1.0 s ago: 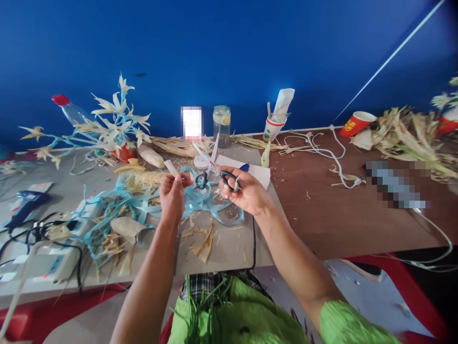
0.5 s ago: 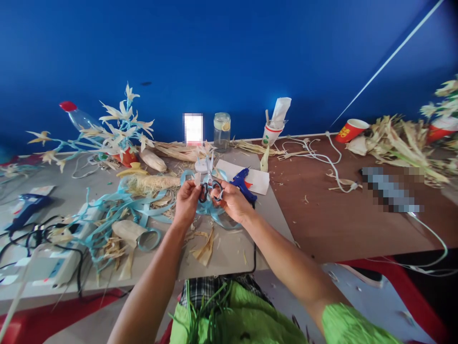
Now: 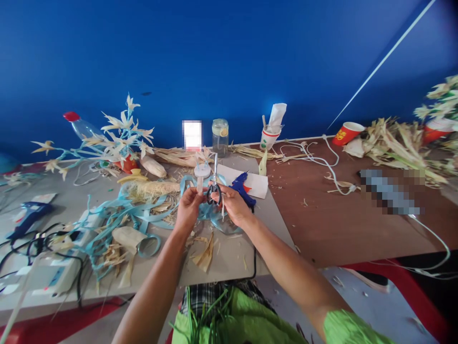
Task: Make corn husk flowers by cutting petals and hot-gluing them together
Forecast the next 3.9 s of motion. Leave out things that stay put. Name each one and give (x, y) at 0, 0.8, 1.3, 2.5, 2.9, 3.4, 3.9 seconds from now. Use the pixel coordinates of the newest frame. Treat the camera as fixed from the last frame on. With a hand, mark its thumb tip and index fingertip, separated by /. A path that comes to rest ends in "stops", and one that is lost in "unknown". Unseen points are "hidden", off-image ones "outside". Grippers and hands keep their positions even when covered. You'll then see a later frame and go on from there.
black-handled scissors: (215, 186) (229, 179) (231, 180) (224, 184) (218, 193) (214, 205) (212, 206)
corn husk petal: (200, 183) (215, 193) (215, 191) (207, 195) (199, 195) (194, 192) (195, 193)
left hand: (205, 191)/(203, 192) (214, 200)/(214, 202) (215, 200)/(212, 204) (203, 191)/(199, 195) (193, 188)/(188, 190) (188, 185)/(183, 189) (188, 185)/(184, 189)
right hand: (212, 194)/(208, 186) (217, 190)/(222, 177) (217, 190)/(223, 178) (213, 195)/(219, 182) (207, 204)/(211, 189) (208, 214)/(209, 207) (207, 216)/(210, 213)

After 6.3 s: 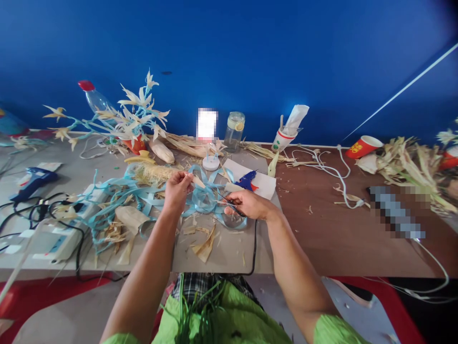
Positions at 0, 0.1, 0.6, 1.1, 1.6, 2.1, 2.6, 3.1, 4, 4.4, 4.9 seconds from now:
black-handled scissors: (227, 203) (227, 204) (227, 207) (227, 208) (228, 207) (228, 205) (228, 206) (230, 208) (229, 207) (229, 206) (229, 212)
corn husk petal: (198, 182) (198, 182) (202, 186) (204, 187) (204, 187) (205, 187) (200, 182) (201, 184) (205, 188) stops
left hand: (195, 173)/(189, 178) (196, 174)/(190, 178) (200, 178)/(195, 181) (201, 179)/(196, 181) (201, 179)/(196, 182) (201, 179)/(196, 182) (196, 175)/(191, 179) (198, 177)/(193, 180) (203, 180)/(197, 183) stops
right hand: (223, 212)/(221, 209) (223, 216)/(222, 211) (223, 217)/(221, 214) (223, 216)/(220, 213) (222, 217)/(221, 213) (224, 217)/(223, 212) (225, 218)/(223, 213) (227, 218)/(225, 214) (226, 218)/(224, 214) (227, 218)/(224, 215) (227, 223)/(225, 217)

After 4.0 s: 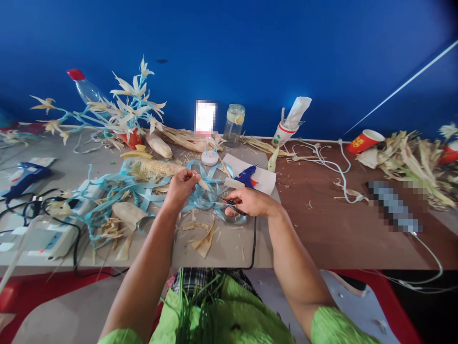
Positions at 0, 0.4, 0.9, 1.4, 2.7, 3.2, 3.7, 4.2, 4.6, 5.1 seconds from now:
black-handled scissors: (228, 203) (229, 202) (228, 208) (229, 203) (229, 203) (229, 202) (229, 203) (231, 196) (239, 176) (227, 201)
corn husk petal: (204, 183) (204, 184) (204, 183) (205, 184) (204, 183) (204, 184) (204, 184) (199, 176) (197, 173) (204, 166)
left hand: (202, 176)/(196, 178) (201, 176)/(196, 178) (200, 174)/(195, 178) (200, 175)/(195, 178) (201, 175)/(196, 178) (201, 176)/(196, 178) (202, 177)/(196, 179) (194, 170)/(190, 174) (195, 169)/(190, 173) (200, 172)/(194, 173)
right hand: (225, 214)/(223, 210) (226, 213)/(223, 211) (226, 219)/(224, 212) (226, 214)/(225, 210) (226, 213)/(224, 210) (225, 213)/(223, 210) (226, 214)/(225, 210) (226, 206)/(228, 202) (234, 187)/(243, 171) (232, 185)/(229, 176)

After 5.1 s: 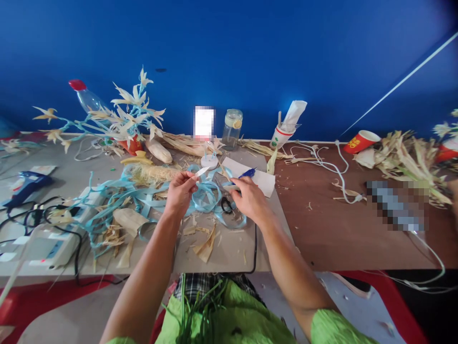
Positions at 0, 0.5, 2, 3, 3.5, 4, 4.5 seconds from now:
corn husk petal: (203, 170) (212, 185) (189, 167) (217, 169) (216, 172) (213, 176) (219, 181)
left hand: (199, 176)/(194, 177) (218, 189)/(215, 183) (189, 170)/(194, 166) (207, 178)/(205, 169) (219, 187)/(218, 184) (217, 186)/(214, 186) (223, 194)/(223, 188)
right hand: (232, 188)/(229, 179) (226, 179)/(224, 182) (233, 176)/(228, 180) (217, 186)/(216, 191) (215, 187)/(215, 192) (217, 187)/(216, 190) (227, 181)/(225, 181)

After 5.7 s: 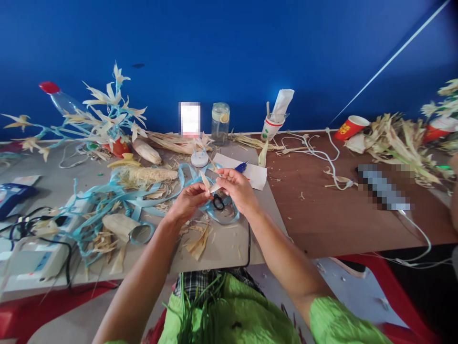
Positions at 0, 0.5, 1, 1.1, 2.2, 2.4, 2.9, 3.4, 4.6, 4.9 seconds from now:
corn husk petal: (208, 183) (211, 180) (181, 164) (179, 164) (183, 163) (183, 165) (185, 163) (184, 162) (191, 165) (189, 164)
blue hot glue gun: (240, 170) (240, 170) hidden hidden (236, 177) (245, 178) (243, 171) (258, 159) (220, 189) (219, 191)
thin stem with blue wrapping: (214, 169) (200, 178) (172, 167) (170, 168) (173, 167) (173, 168) (175, 167) stops
white paper sheet: (242, 171) (242, 171) (242, 171) (242, 171) (242, 171) (242, 171) (215, 155) (224, 166) stops
loose light blue ribbon: (210, 205) (210, 205) (210, 205) (210, 205) (210, 205) (210, 205) (196, 190) (194, 197) stops
left hand: (212, 194)/(208, 192) (207, 189)/(202, 191) (182, 174)/(179, 175) (181, 174)/(178, 175) (183, 175)/(180, 176) (184, 176)/(182, 177) (187, 176)/(184, 179) (186, 176)/(182, 176) (191, 178)/(187, 179) (190, 178)/(186, 178)
right hand: (216, 178)/(217, 173) (232, 166)/(235, 165) (223, 168)/(222, 168) (220, 170)/(219, 171) (242, 190)/(241, 182) (250, 187)/(248, 181) (242, 176)/(241, 170) (259, 158)/(247, 161) (209, 199)/(210, 195) (209, 202)/(209, 196)

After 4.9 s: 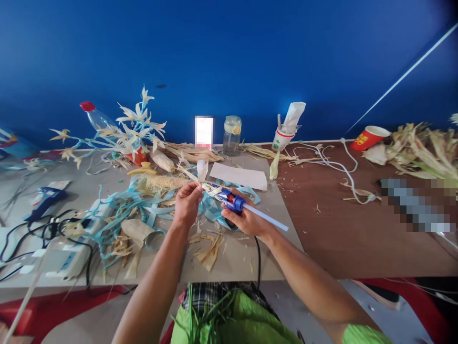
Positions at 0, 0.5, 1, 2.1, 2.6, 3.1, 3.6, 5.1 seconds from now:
corn husk petal: (203, 173) (204, 172) (203, 172) (200, 173) (203, 177) (209, 180) (223, 191) (229, 196)
blue hot glue gun: (233, 201) (232, 201) (232, 201) (244, 190) (245, 183) stops
thin stem with blue wrapping: (192, 177) (193, 177) (193, 177) (192, 177) (195, 180) (214, 187) (232, 187) (235, 187)
left hand: (205, 187)/(200, 187) (204, 187)/(200, 187) (204, 187)/(201, 186) (202, 186)/(199, 187) (206, 187)/(201, 189) (211, 190)/(206, 190) (227, 200)/(222, 197) (231, 205)/(227, 205)
right hand: (222, 211)/(222, 205) (222, 210)/(224, 205) (222, 210)/(226, 205) (234, 199)/(234, 197) (244, 190)/(252, 187) (230, 192)/(227, 189) (228, 191)/(229, 200) (231, 189)/(232, 202)

